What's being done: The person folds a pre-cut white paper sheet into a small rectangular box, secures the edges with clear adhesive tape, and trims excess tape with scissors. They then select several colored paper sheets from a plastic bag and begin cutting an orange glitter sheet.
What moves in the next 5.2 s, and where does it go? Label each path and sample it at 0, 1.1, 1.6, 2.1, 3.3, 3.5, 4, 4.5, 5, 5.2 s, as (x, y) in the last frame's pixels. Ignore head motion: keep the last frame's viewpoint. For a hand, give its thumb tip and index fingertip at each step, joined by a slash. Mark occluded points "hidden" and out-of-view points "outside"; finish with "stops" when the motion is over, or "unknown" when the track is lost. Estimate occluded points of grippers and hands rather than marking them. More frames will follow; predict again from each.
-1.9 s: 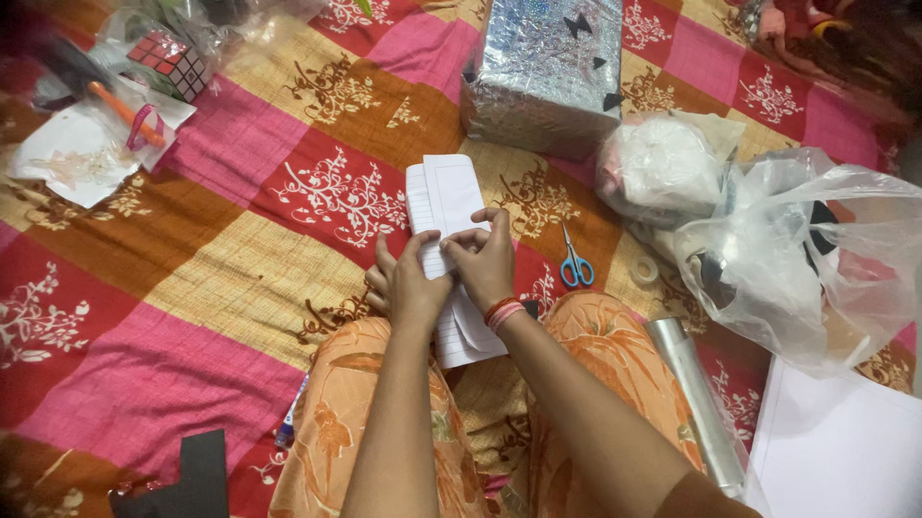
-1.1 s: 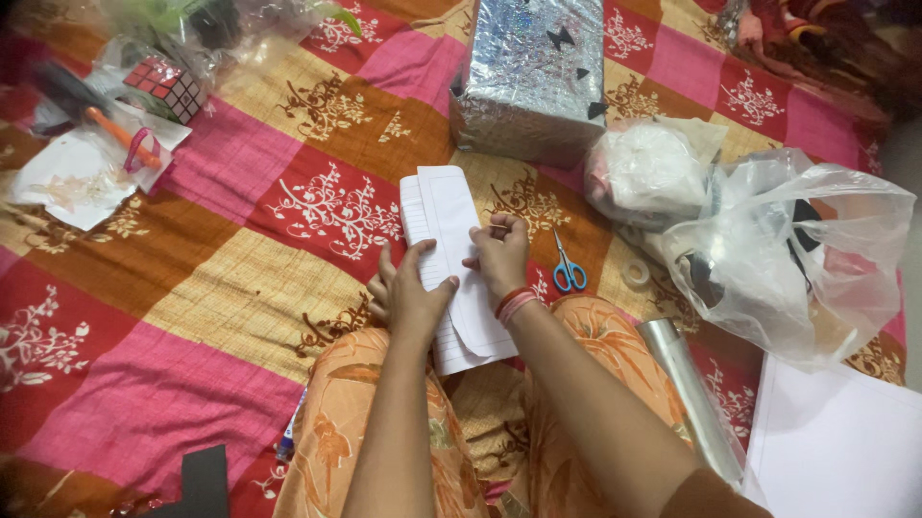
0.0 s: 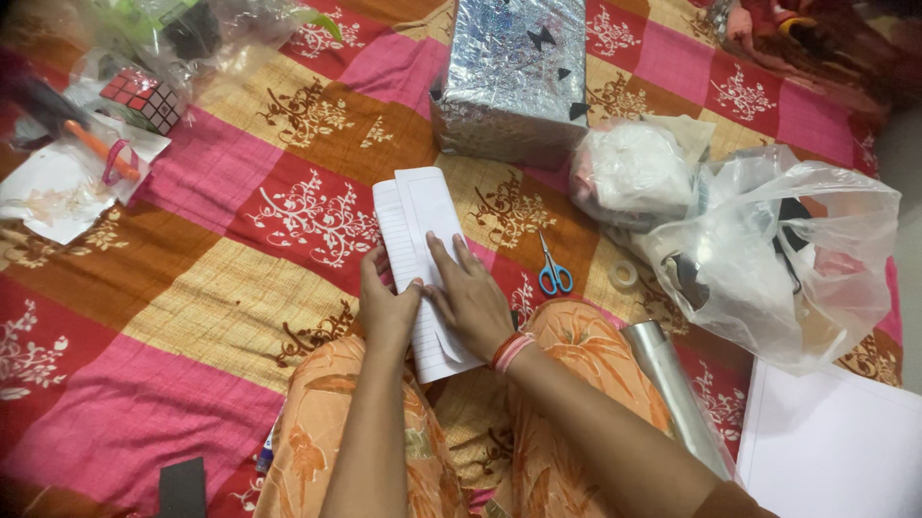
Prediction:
blue-handled scissors: (552, 268) (552, 268) (552, 268) (552, 268) (591, 207) (682, 214) (711, 239) (723, 250) (752, 251) (675, 246)
roll of clear tape: (622, 273) (622, 273) (622, 273) (622, 273) (622, 273) (622, 273) (619, 263) (616, 251) (613, 238) (580, 248)
left hand: (418, 280)/(382, 246) (412, 268)/(397, 246) (435, 289)/(393, 238) (438, 295)/(385, 253) (550, 291)/(558, 269) (611, 286)/(615, 271) (624, 296)/(621, 279) (619, 280)/(627, 258) (604, 252)/(601, 243) (567, 270)/(562, 259)
right hand: (421, 288)/(440, 227) (443, 296)/(437, 267) (444, 300)/(428, 266) (465, 274)/(451, 235) (594, 217)/(600, 197) (710, 228)/(687, 221) (730, 265)/(705, 245) (744, 274)/(724, 250) (749, 263)/(734, 247) (670, 255)/(669, 227)

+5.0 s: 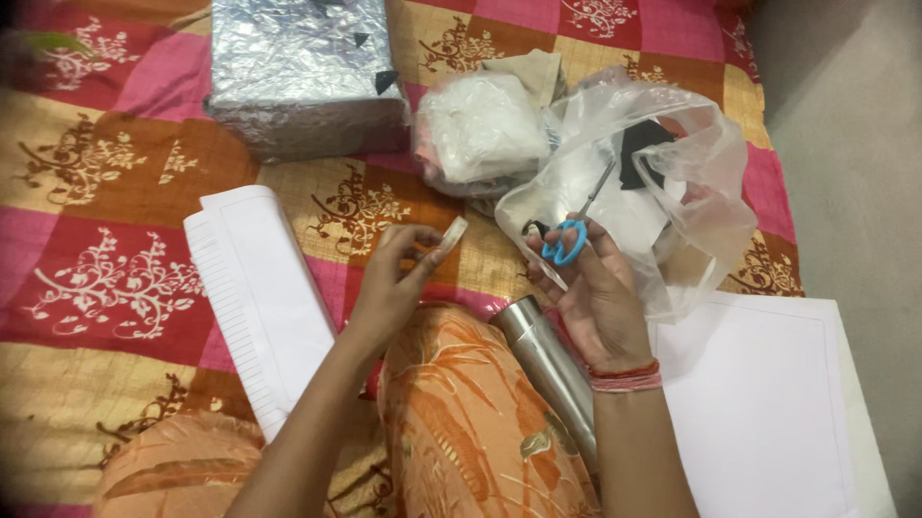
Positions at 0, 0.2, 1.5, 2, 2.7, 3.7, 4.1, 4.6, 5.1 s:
blue-handled scissors: (578, 224) (485, 244) (304, 321) (304, 339) (317, 361) (325, 367) (428, 259) (404, 267) (404, 260)
roll of clear tape: (452, 235) (399, 264) hidden hidden (234, 285) (257, 294) (365, 255) (378, 263) (389, 269)
left hand: (445, 254)/(442, 243) (385, 295)/(386, 279) (288, 363)/(295, 346) (298, 395)/(319, 360) (247, 372)/(246, 311) (266, 394)/(266, 314) (356, 327)/(365, 266) (375, 323)/(374, 314) (329, 336)/(325, 293)
right hand: (575, 240)/(568, 221) (483, 255)/(491, 217) (333, 324)/(327, 266) (335, 333)/(312, 283) (320, 372)/(336, 338) (334, 377)/(343, 345) (416, 263)/(437, 270) (440, 274)/(428, 268) (389, 289)/(386, 269)

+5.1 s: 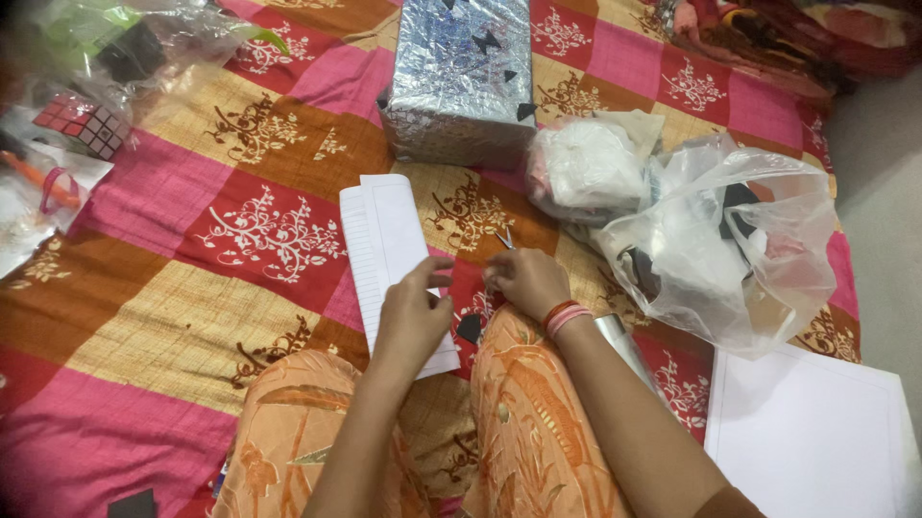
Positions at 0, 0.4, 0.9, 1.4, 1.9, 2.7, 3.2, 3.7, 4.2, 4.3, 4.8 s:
small box wrapped in white paper: (393, 269) (393, 269) (393, 269) (399, 274) (400, 273) (407, 277) (438, 306) (466, 370) (427, 366) (429, 364) (429, 372)
left hand: (448, 300)/(450, 263) (408, 340)/(371, 262) (398, 349)/(396, 293) (403, 405)/(396, 382) (410, 405)/(401, 376) (401, 320)/(357, 294) (458, 378)/(396, 302) (445, 446)/(426, 335) (411, 417)/(400, 391) (409, 414)/(401, 389) (419, 432)/(393, 378)
right hand: (491, 275)/(489, 258) (427, 318)/(413, 293) (440, 313)/(438, 286) (417, 326)/(415, 299) (406, 338)/(404, 311) (432, 314)/(471, 243) (470, 332)/(517, 237) (486, 367)/(540, 259) (543, 334)/(559, 237) (537, 363)/(551, 240) (507, 365)/(505, 239)

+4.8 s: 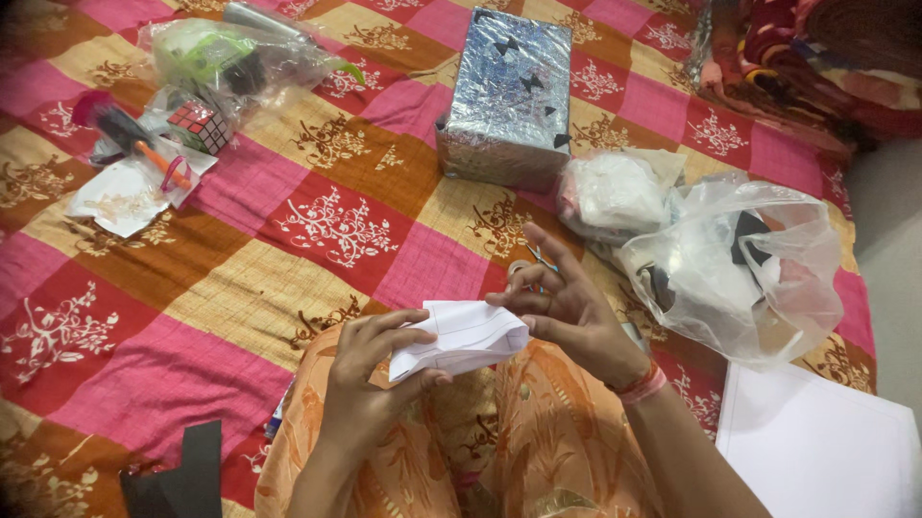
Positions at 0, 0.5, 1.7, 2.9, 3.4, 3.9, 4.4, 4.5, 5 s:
small box wrapped in white paper: (458, 338) (468, 356) (464, 309) (464, 293) (452, 279) (462, 281) (466, 282) (469, 282) (459, 278)
left hand: (447, 380)/(430, 332) (409, 373)/(408, 314) (448, 355)/(456, 307) (451, 370)/(465, 308) (433, 329)/(459, 295) (448, 337)/(464, 305) (457, 335)/(469, 303) (457, 333)/(471, 298) (439, 328)/(462, 291)
right hand: (525, 326)/(529, 229) (509, 346)/(518, 249) (478, 313)/(518, 234) (481, 293)/(500, 243) (493, 284)/(494, 260) (477, 285)/(490, 262) (475, 288)/(508, 260) (475, 287)/(511, 259) (483, 286)/(498, 268)

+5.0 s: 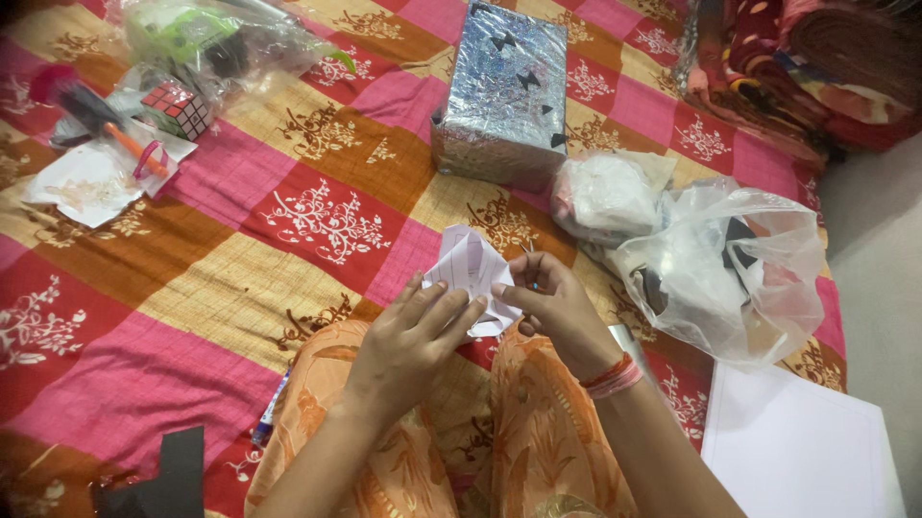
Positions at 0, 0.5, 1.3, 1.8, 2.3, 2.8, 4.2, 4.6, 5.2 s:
small box wrapped in white paper: (473, 282) (473, 289) (462, 292) (488, 347) (494, 346) (489, 362) (486, 364) (489, 371) (479, 385)
left hand: (451, 335)/(478, 298) (449, 342)/(476, 302) (431, 338)/(426, 284) (461, 385)/(430, 289) (473, 401)/(447, 307) (482, 399)/(460, 306) (469, 376)/(466, 357) (469, 383)/(461, 371) (459, 372)/(438, 356)
right hand: (499, 292)/(512, 272) (483, 282)/(491, 257) (511, 269)/(501, 247) (575, 258)/(571, 237) (501, 328)/(478, 297) (517, 343)/(485, 298) (501, 375)/(547, 286) (498, 373)/(564, 290) (494, 367)/(538, 286)

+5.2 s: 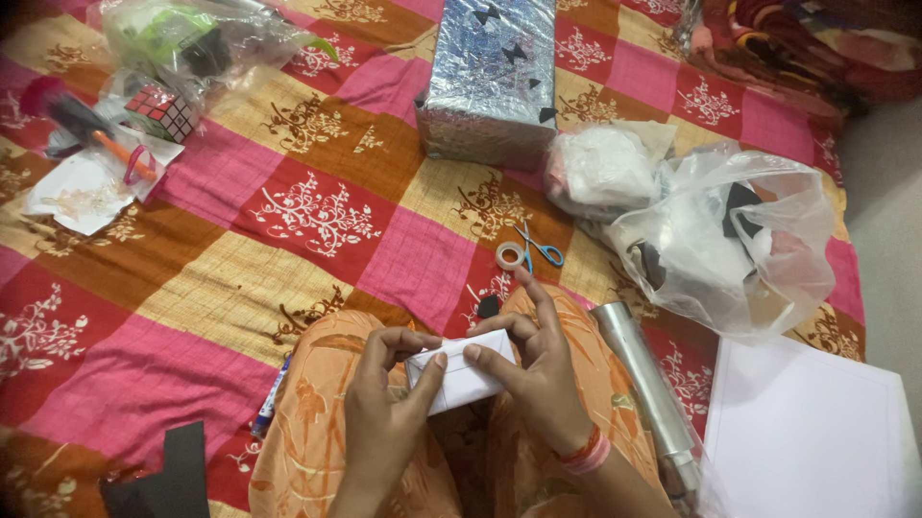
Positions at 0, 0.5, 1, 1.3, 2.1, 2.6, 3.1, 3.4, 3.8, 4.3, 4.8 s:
small box wrapped in white paper: (461, 371) (478, 356) (468, 352) (465, 356) (483, 362) (482, 365) (485, 362) (483, 366) (485, 366) (485, 367) (481, 358)
roll of clear tape: (509, 256) (509, 256) (515, 260) (512, 269) (492, 316) (491, 317) (512, 307) (499, 305) (494, 320) (501, 326) (496, 319)
left hand: (440, 360)/(420, 345) (461, 359)/(461, 338) (430, 345)/(441, 318) (426, 338)/(439, 319) (491, 345)/(462, 315) (470, 341)/(464, 326) (460, 342)/(459, 329) (464, 347)/(459, 332) (465, 349)/(458, 332) (464, 349)/(451, 340) (462, 347)/(450, 339)
right hand: (474, 353)/(519, 271) (477, 333)/(510, 266) (516, 277)/(513, 248) (507, 259)/(508, 246) (500, 345)/(486, 282) (505, 341)/(480, 285) (525, 330)/(500, 274) (504, 344)/(485, 276) (494, 351)/(472, 293) (499, 358)/(450, 293) (553, 257)/(562, 242)

